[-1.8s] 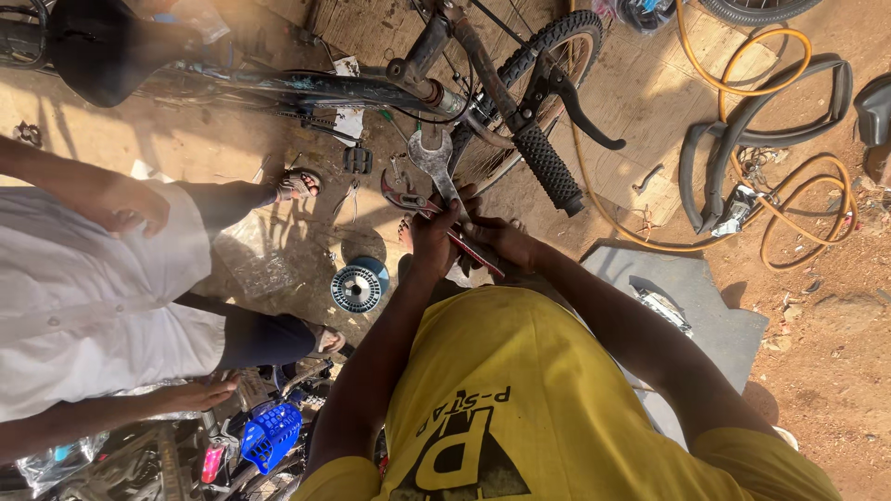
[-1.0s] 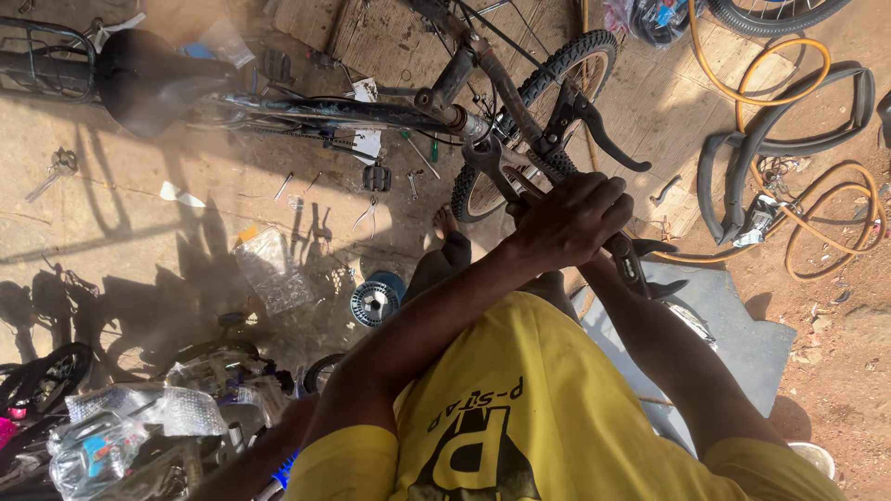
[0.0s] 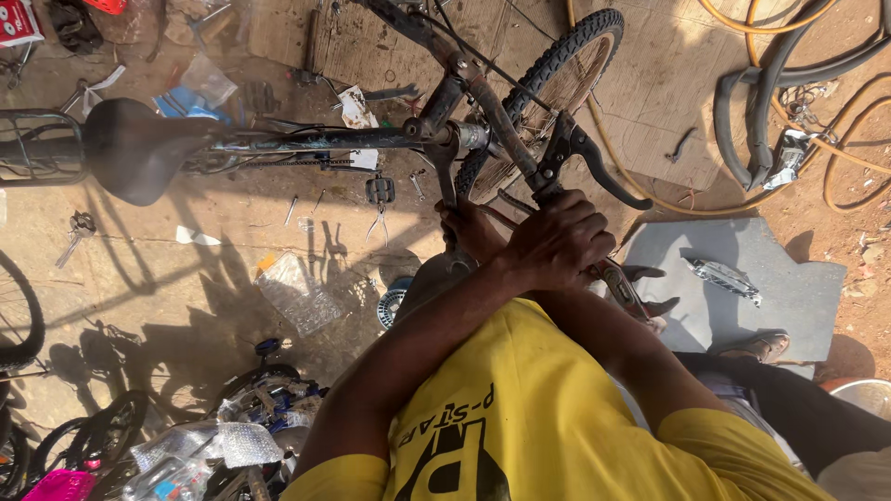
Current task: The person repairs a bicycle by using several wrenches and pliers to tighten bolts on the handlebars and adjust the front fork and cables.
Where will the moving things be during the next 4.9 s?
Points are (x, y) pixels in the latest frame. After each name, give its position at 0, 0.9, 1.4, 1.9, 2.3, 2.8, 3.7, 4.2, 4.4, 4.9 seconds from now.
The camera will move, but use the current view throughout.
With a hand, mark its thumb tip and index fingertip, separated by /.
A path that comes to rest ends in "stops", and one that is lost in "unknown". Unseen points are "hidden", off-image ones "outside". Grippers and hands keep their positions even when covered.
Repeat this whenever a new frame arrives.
dark bicycle with rusty handlebars: (341, 139) (327, 131) (321, 131) (338, 148) (398, 146) (330, 138) (330, 138) (340, 139) (351, 134) (344, 132)
large open-ended steel wrench: (448, 192) (481, 175) (448, 193) (560, 210) (652, 223) (549, 229) (490, 250) (513, 208) (545, 229) (515, 254)
red-handled slip-joint pliers: (606, 271) (573, 290) (544, 281) (612, 235) (557, 164) (472, 246) (359, 219) outside outside outside
left hand: (596, 263)/(592, 247) (581, 281)/(566, 271) (579, 294)/(558, 284) (601, 224)/(600, 216) (597, 177)/(585, 182) (458, 197)/(473, 214) (371, 193)/(370, 200) outside outside outside
right hand: (440, 208)/(437, 211) (498, 182)/(493, 194) (451, 216)/(447, 228) (558, 246)/(555, 256) (640, 221)/(635, 219) (562, 253)/(556, 243) (484, 254)/(481, 260) (509, 208)/(506, 217) (541, 226)/(529, 227) (500, 240)/(492, 234)

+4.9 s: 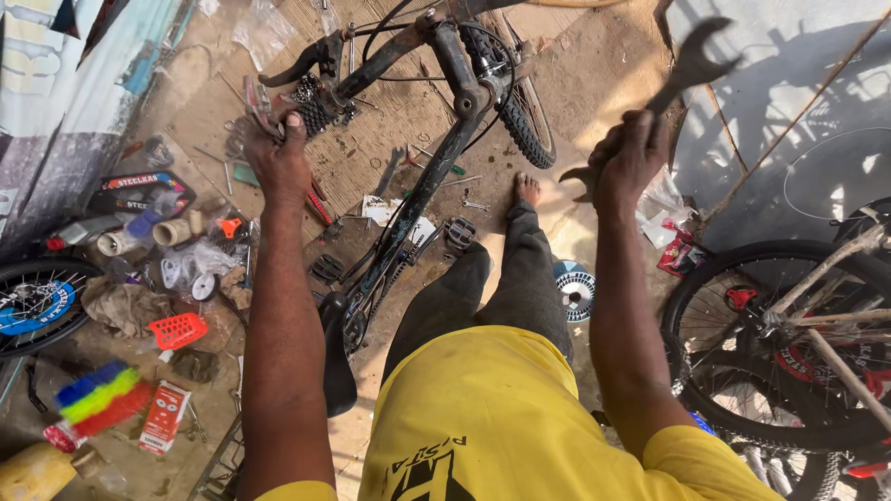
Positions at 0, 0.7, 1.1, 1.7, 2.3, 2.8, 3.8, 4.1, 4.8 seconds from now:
large open-ended steel wrench: (647, 114) (528, 116) (495, 194) (478, 264) (471, 237) (476, 239) outside outside (518, 5)
red-handled slip-joint pliers: (278, 139) (274, 128) (288, 135) (304, 141) (293, 143) (312, 145) (317, 168) (305, 175) (310, 178)
left hand: (300, 114)/(296, 109) (300, 117)/(295, 102) (308, 120)/(302, 105) (323, 136)/(314, 116) (314, 136)/(305, 113) (329, 138)/(315, 126) (320, 144)/(298, 138) (319, 149)/(300, 139) (321, 151)/(281, 144)
right hand: (622, 121)/(607, 127) (520, 140)/(519, 148) (484, 210)/(487, 213) (484, 258)/(475, 248) (477, 257)/(473, 250) (481, 224)/(479, 221) outside (544, 14)/(544, 5) (542, 15)/(545, 9)

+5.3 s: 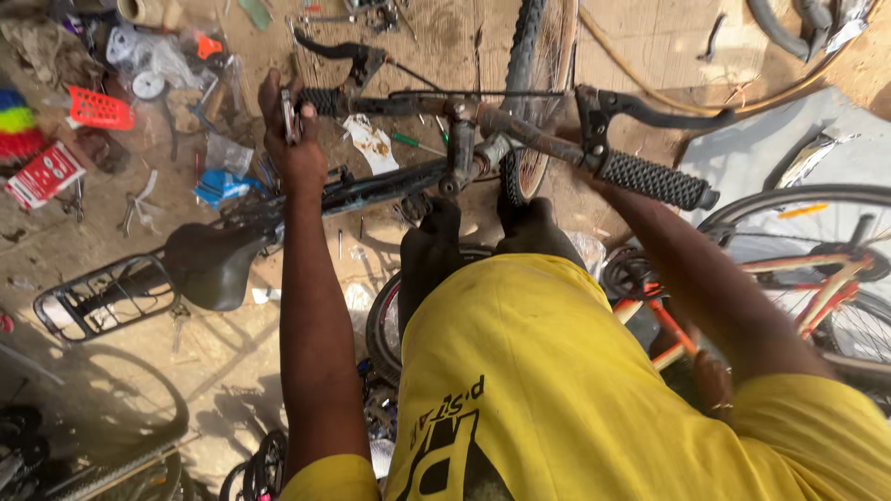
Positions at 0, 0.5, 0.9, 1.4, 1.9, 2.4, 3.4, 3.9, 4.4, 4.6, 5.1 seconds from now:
large open-ended steel wrench: (573, 137) (577, 199) (515, 193) (502, 224) (543, 219) (480, 242) outside stops
red-handled slip-joint pliers: (290, 117) (294, 112) (297, 112) (294, 113) (293, 201) (332, 231) (464, 229) (514, 195) (503, 183) (498, 182) (505, 190)
left hand: (311, 105)/(273, 75) (309, 96)/(276, 68) (317, 100)/(304, 78) (312, 100)/(274, 76) (297, 177)/(307, 172) (346, 217)/(351, 208) (473, 234)/(468, 232) (638, 273)/(640, 227) (687, 198)/(715, 141) (684, 206)/(700, 158) (493, 186)/(501, 183)
right hand: (565, 118)/(572, 113) (581, 205)/(588, 194) (517, 230)/(535, 213) (507, 225)/(525, 213) (549, 228)/(552, 217) (501, 253)/(492, 237) (452, 273)/(456, 260) (530, 248)/(517, 224) (534, 236)/(519, 203) (531, 240)/(515, 203) (521, 257)/(499, 229)

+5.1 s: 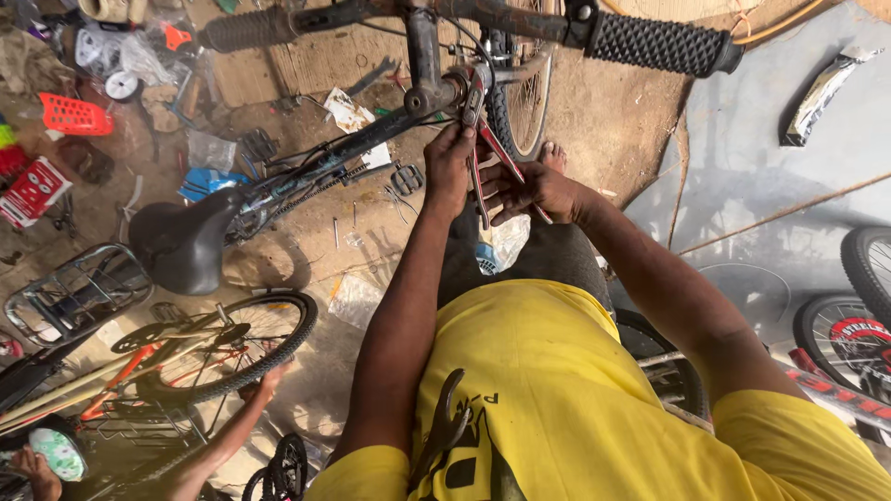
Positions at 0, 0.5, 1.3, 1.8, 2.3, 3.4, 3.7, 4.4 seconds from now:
dark bicycle with rusty handlebars: (348, 146) (348, 146) (348, 146) (331, 146) (337, 139) (352, 169) (359, 156) (362, 174)
red-handled slip-joint pliers: (480, 132) (484, 134) (487, 129) (487, 121) (491, 121) (480, 156) (463, 155) (479, 164)
left hand: (467, 130)/(477, 127) (474, 137)/(481, 135) (479, 122)/(479, 120) (689, 71)/(705, 0) (672, 102)/(683, 66) (632, 244)/(611, 246) (612, 268)/(593, 265) (615, 273)/(593, 271)
right hand: (506, 206)/(479, 178) (529, 203)/(508, 195) (516, 188)/(497, 174) (535, 151)/(528, 144) (549, 143)/(543, 136) (476, 209)/(476, 200) (444, 203)/(436, 196) (479, 213)/(472, 200)

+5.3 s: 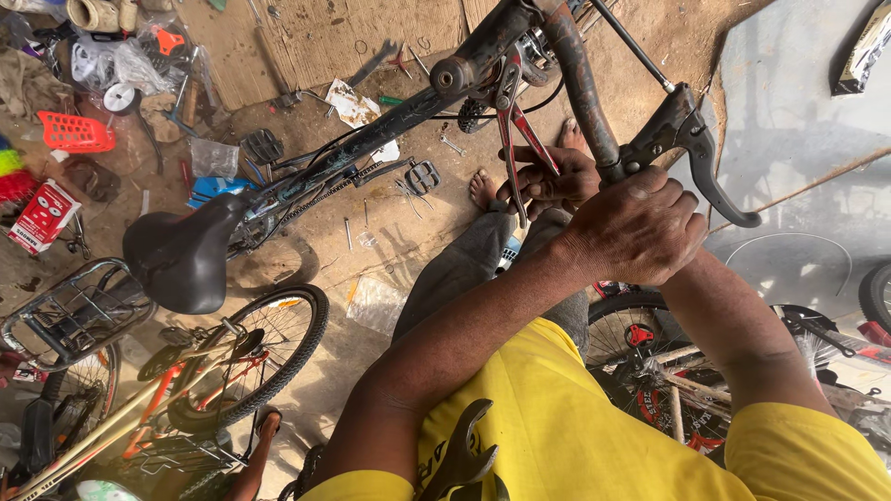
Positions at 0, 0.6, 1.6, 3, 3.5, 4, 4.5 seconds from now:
dark bicycle with rusty handlebars: (362, 145) (358, 145) (377, 131) (364, 143) stops
red-handled slip-joint pliers: (514, 125) (515, 121) (475, 130) (522, 119) stops
right hand: (530, 186)/(510, 154) (530, 180)/(514, 155) (453, 177)/(445, 169) (548, 169)/(520, 150) (539, 175)/(517, 156) (538, 174)/(519, 149) (518, 180)/(520, 182)

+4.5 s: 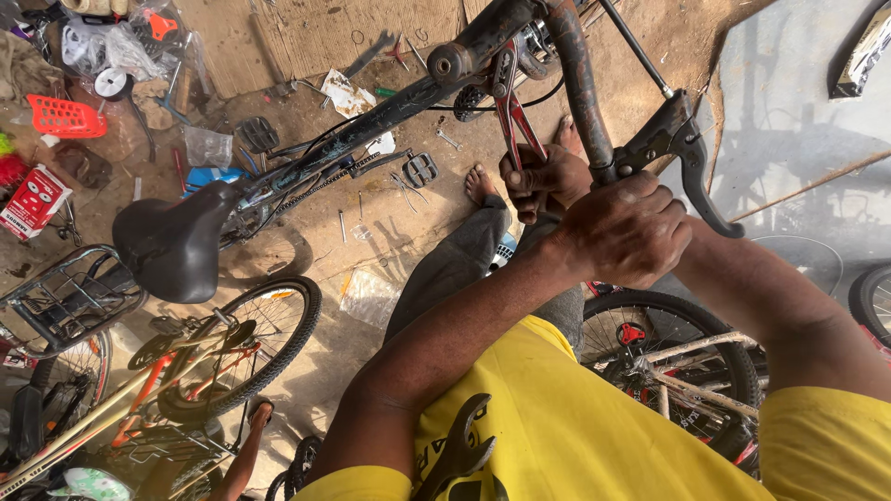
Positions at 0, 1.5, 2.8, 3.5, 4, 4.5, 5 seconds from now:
dark bicycle with rusty handlebars: (355, 132) (356, 143) (360, 144) (374, 140) (371, 141) (360, 142) (354, 152)
red-handled slip-joint pliers: (510, 111) (511, 121) (478, 134) (528, 151) (604, 228) (638, 170) (640, 188)
left hand: (676, 242)/(648, 241) (640, 272)/(621, 262) (652, 260)/(628, 261) (743, 159)/(716, 169) (773, 122)/(738, 123) (649, 258)/(633, 254) (630, 267)/(626, 265)
right hand: (508, 176)/(511, 178) (514, 169)/(498, 141) (449, 172)/(454, 176) (524, 209)/(520, 177) (592, 243)/(586, 237) (607, 207)/(608, 199) (620, 225)/(615, 207)

